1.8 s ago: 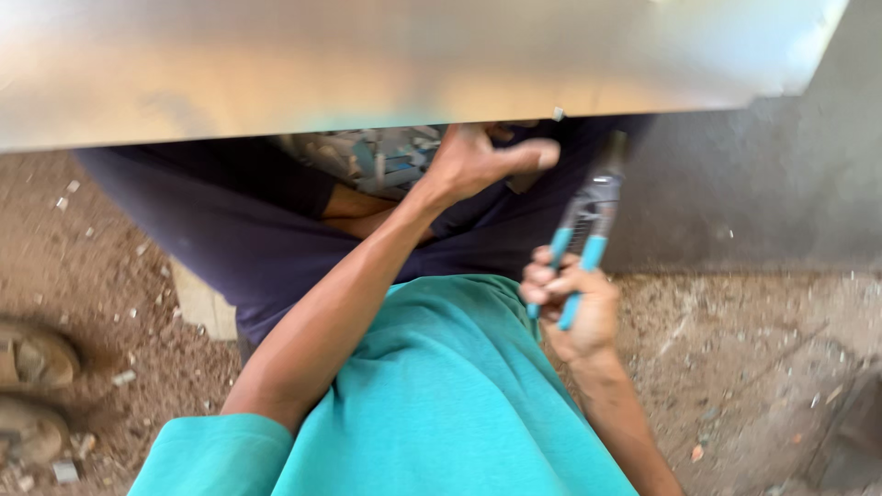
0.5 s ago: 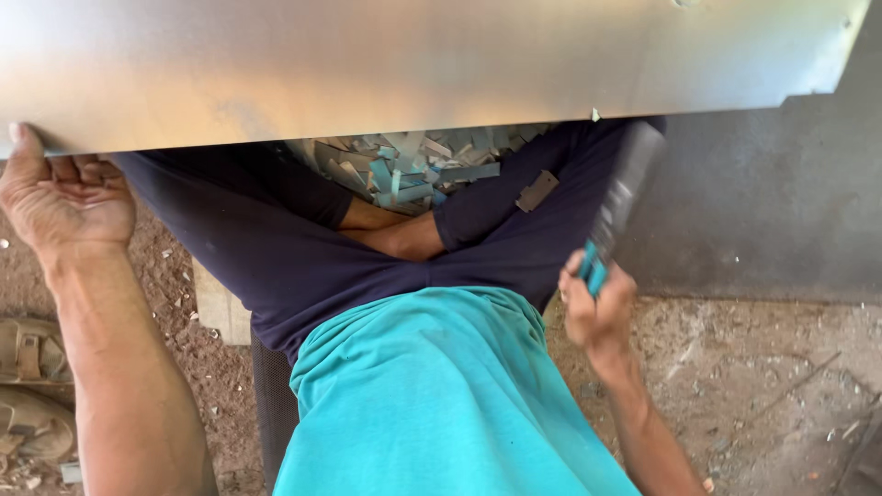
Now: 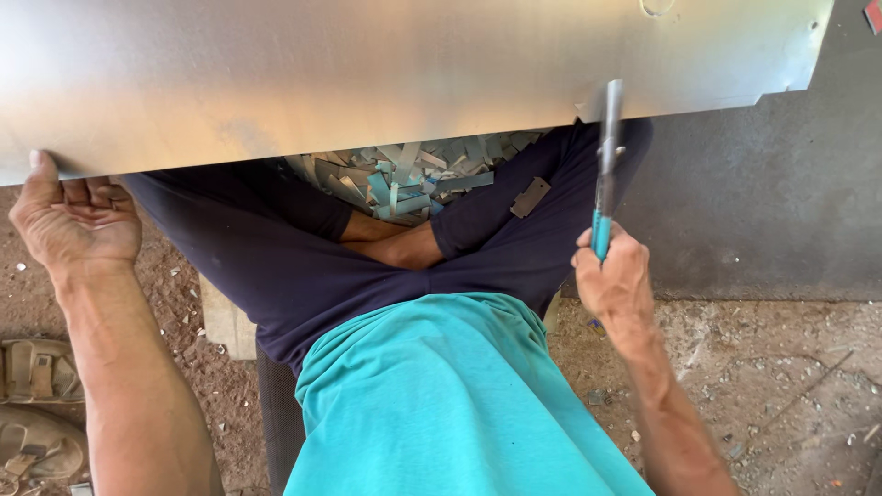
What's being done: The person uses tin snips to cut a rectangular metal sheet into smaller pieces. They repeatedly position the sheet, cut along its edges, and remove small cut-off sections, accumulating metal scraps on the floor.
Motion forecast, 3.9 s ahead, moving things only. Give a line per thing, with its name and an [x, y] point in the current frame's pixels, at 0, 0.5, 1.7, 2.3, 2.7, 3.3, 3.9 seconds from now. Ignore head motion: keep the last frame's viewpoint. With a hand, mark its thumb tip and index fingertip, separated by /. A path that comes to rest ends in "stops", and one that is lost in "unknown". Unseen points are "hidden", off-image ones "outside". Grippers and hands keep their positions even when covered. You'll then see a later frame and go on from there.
teal-handled tin snips: [605, 193] [457, 235] [422, 180] [440, 182] [497, 267] [480, 317] [480, 317]
large rectangular metal sheet: [407, 72] [231, 151] [242, 133] [262, 136] [268, 100] [284, 124] [231, 149]
left hand: [40, 160]/[56, 166] [296, 176]/[307, 170] [351, 134]/[367, 126] [408, 135]/[414, 126] [432, 195]/[421, 153] [113, 327]/[122, 311] [284, 288]/[279, 269]
right hand: [592, 251]/[583, 251] [492, 281]/[480, 273] [460, 250]/[448, 233] [437, 241]/[446, 240] [532, 311]/[528, 289] [434, 143]/[441, 160] [487, 221]/[475, 192]

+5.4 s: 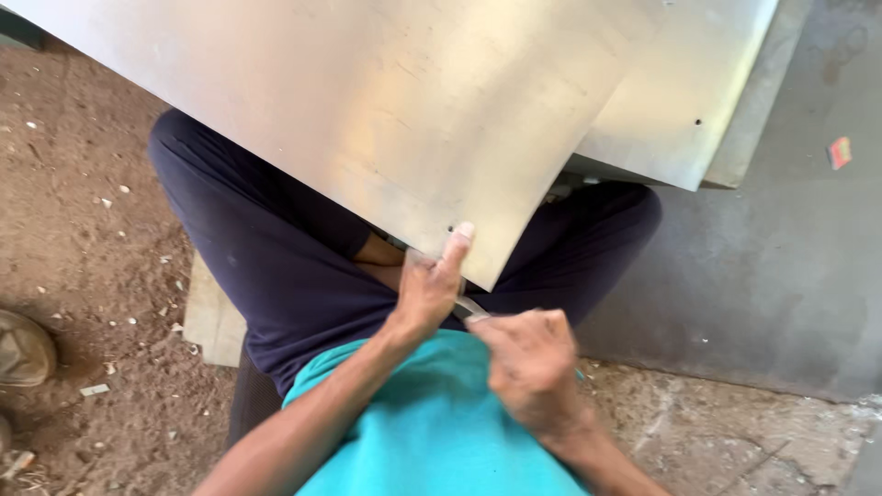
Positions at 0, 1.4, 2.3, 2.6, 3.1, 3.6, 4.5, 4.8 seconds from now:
teal-handled tin snips: [482, 317] [498, 319] [559, 266] [545, 287] [453, 277] [385, 250] [361, 227] [384, 222]
large rectangular metal sheet: [386, 90] [385, 94] [461, 104] [431, 112] [342, 85] [318, 94] [325, 87] [336, 66]
left hand: [462, 212]/[457, 212] [500, 186]/[502, 193] [569, 188]/[567, 189] [571, 186]/[565, 189] [227, 175]/[221, 170] [282, 226]/[293, 221] [310, 226]/[315, 231] [338, 223]/[334, 233]
right hand: [547, 228]/[540, 220] [529, 356]/[535, 340] [547, 330]/[530, 315] [525, 345]/[511, 328] [491, 333]/[476, 321] [425, 304]/[399, 279] [401, 273]/[391, 266] [417, 260]/[422, 259]

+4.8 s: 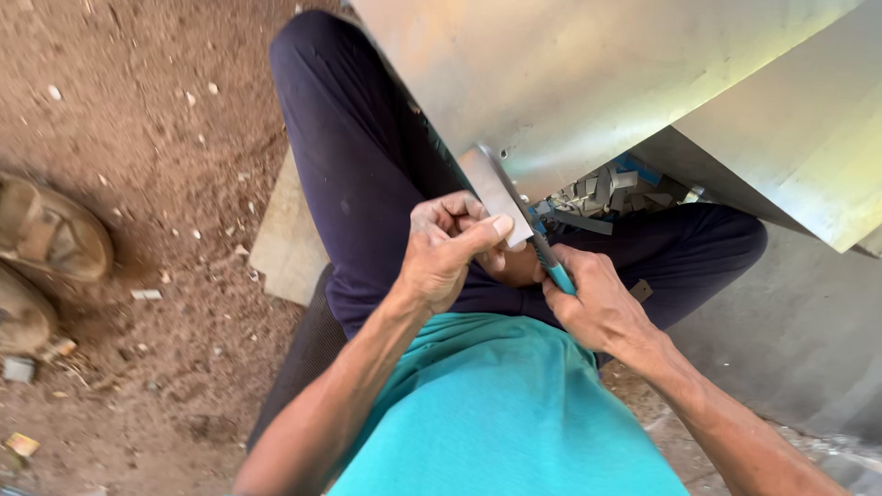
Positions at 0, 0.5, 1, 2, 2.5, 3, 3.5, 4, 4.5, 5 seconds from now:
teal-handled tin snips: [533, 234] [567, 274] [546, 279] [464, 205] [574, 275] [621, 300] [613, 287] [599, 284] [540, 242] [509, 199]
large rectangular metal sheet: [579, 66] [558, 66] [517, 49] [407, 78] [512, 88] [607, 121] [587, 124] [535, 124] [477, 72] [469, 85]
small rectangular metal offcut: [495, 196] [422, 168] hidden hidden hidden hidden hidden hidden hidden hidden
left hand: [503, 224]/[490, 230] [427, 179]/[415, 163] [417, 204]/[431, 200] [302, 204]/[315, 187] [546, 194]/[538, 183] [680, 231]/[669, 231] [662, 230]/[657, 230] [593, 221]/[587, 211] [402, 189]/[391, 169] [396, 174]/[408, 162]
right hand: [551, 284]/[552, 283] [589, 331]/[581, 324] [579, 323]/[549, 302] [515, 237]/[502, 239] [546, 346]/[532, 311] [582, 347]/[578, 301] [565, 334]/[557, 320] [576, 322]/[575, 316] [555, 300]/[544, 298] [552, 262]/[526, 243]

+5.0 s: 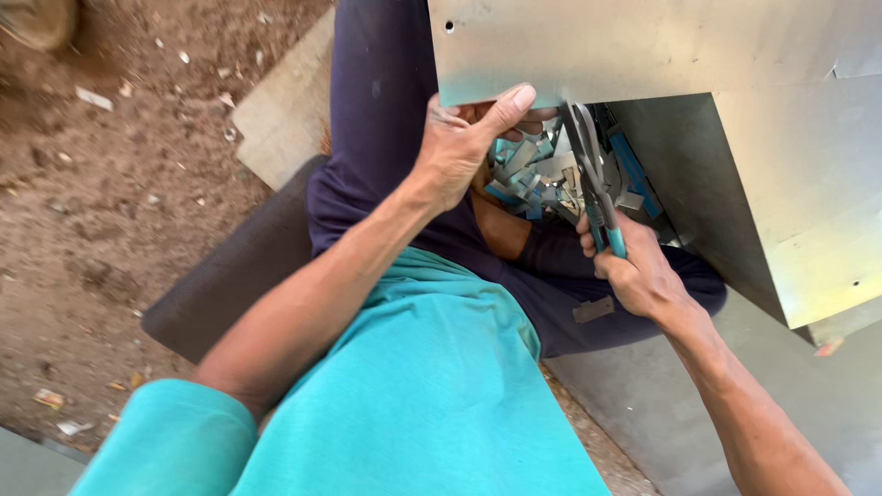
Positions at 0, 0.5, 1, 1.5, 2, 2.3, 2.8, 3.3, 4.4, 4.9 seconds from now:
teal-handled tin snips: [594, 186] [612, 188] [615, 171] [554, 189] [596, 179] [603, 168] [568, 196] [555, 183] [531, 297] [529, 323]
large rectangular metal sheet: [648, 45] [629, 44] [641, 53] [618, 63] [622, 68] [621, 64] [632, 68] [605, 71] outside outside
left hand: [527, 106]/[535, 100] [528, 94]/[538, 87] [535, 101]/[543, 101] [555, 102]/[556, 92] [540, 93]/[544, 85] [541, 91]/[545, 83] [563, 105]/[561, 100] [560, 103]/[559, 95] outside [723, 141]/[697, 164]
right hand: [609, 266]/[588, 237] [630, 259]/[608, 229] [631, 240]/[623, 237] [516, 275]/[506, 246] [597, 251]/[582, 232] [621, 239]/[604, 220] [551, 273]/[534, 234] [533, 250]/[526, 243] [538, 340]/[540, 336] [556, 318]/[557, 312]

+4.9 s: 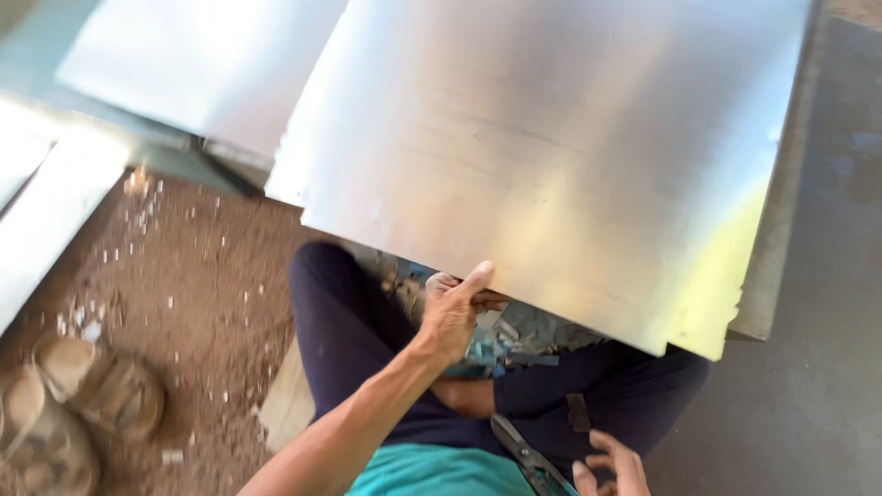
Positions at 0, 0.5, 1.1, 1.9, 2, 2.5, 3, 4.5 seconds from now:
large rectangular metal sheet: [551, 138] outside hidden hidden hidden hidden hidden hidden
large rectangular metal sheet: [207, 76] [207, 76] [507, 124] [503, 213] [502, 221] [507, 233] [508, 248] [511, 260]
small dark metal template: [577, 412] [577, 412] [577, 412] [632, 444] [634, 447] [663, 450] [693, 436] [619, 396]
left hand: [485, 265]/[492, 281] [721, 143]/[680, 159] [572, 278]/[628, 266] [554, 352]/[645, 342] [584, 315]/[679, 345] [575, 341]/[681, 352] [585, 343]/[671, 358] [609, 338]/[679, 355]
right hand: [591, 463]/[592, 456] [588, 469]/[591, 456] [596, 463]/[612, 436] [637, 453]/[645, 446] [628, 461]/[638, 458] [663, 464]/[673, 448] [695, 444]/[707, 440] [653, 380]/[660, 381]

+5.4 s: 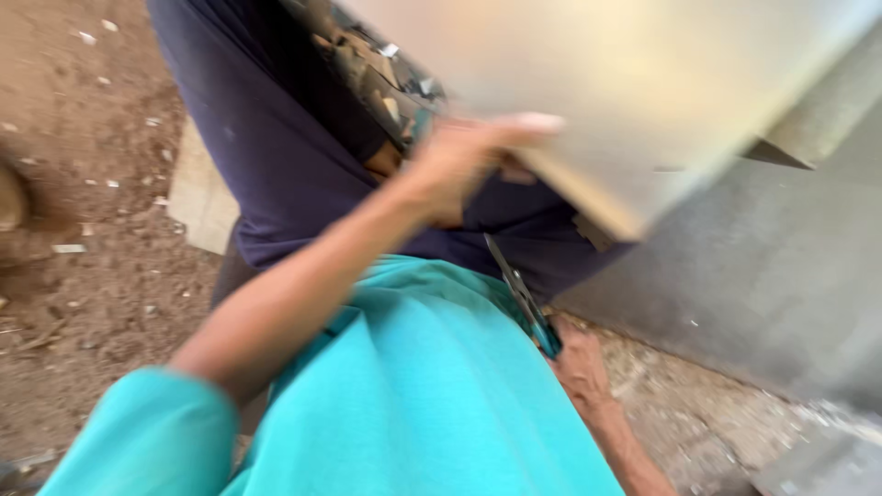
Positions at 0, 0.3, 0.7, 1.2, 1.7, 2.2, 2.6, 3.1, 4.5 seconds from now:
teal-handled tin snips: [525, 300] [566, 275] [564, 229] [560, 219] [563, 271] [550, 252] [556, 238] [575, 231] [589, 248]
large rectangular metal sheet: [606, 76] [474, 75] [433, 79] [452, 92] [496, 67] [501, 71] [493, 67] [494, 56] outside
small rectangular metal offcut: hidden hidden hidden hidden hidden hidden hidden [661, 181] [779, 160]
left hand: [543, 118]/[547, 116] [391, 174]/[386, 151] [427, 197]/[443, 171] [424, 190]/[424, 167] [567, 159]/[568, 168] [602, 158]/[599, 172] [590, 171]/[584, 180] [585, 183]/[575, 193] [707, 163]/[741, 160]
right hand: [533, 333]/[550, 324] [577, 326]/[572, 319] [587, 302]/[552, 266] [587, 278]/[577, 272] [530, 330]/[518, 296] [502, 299]/[501, 281] [515, 282]/[510, 277] [547, 258]/[536, 245] [562, 300]/[556, 289]

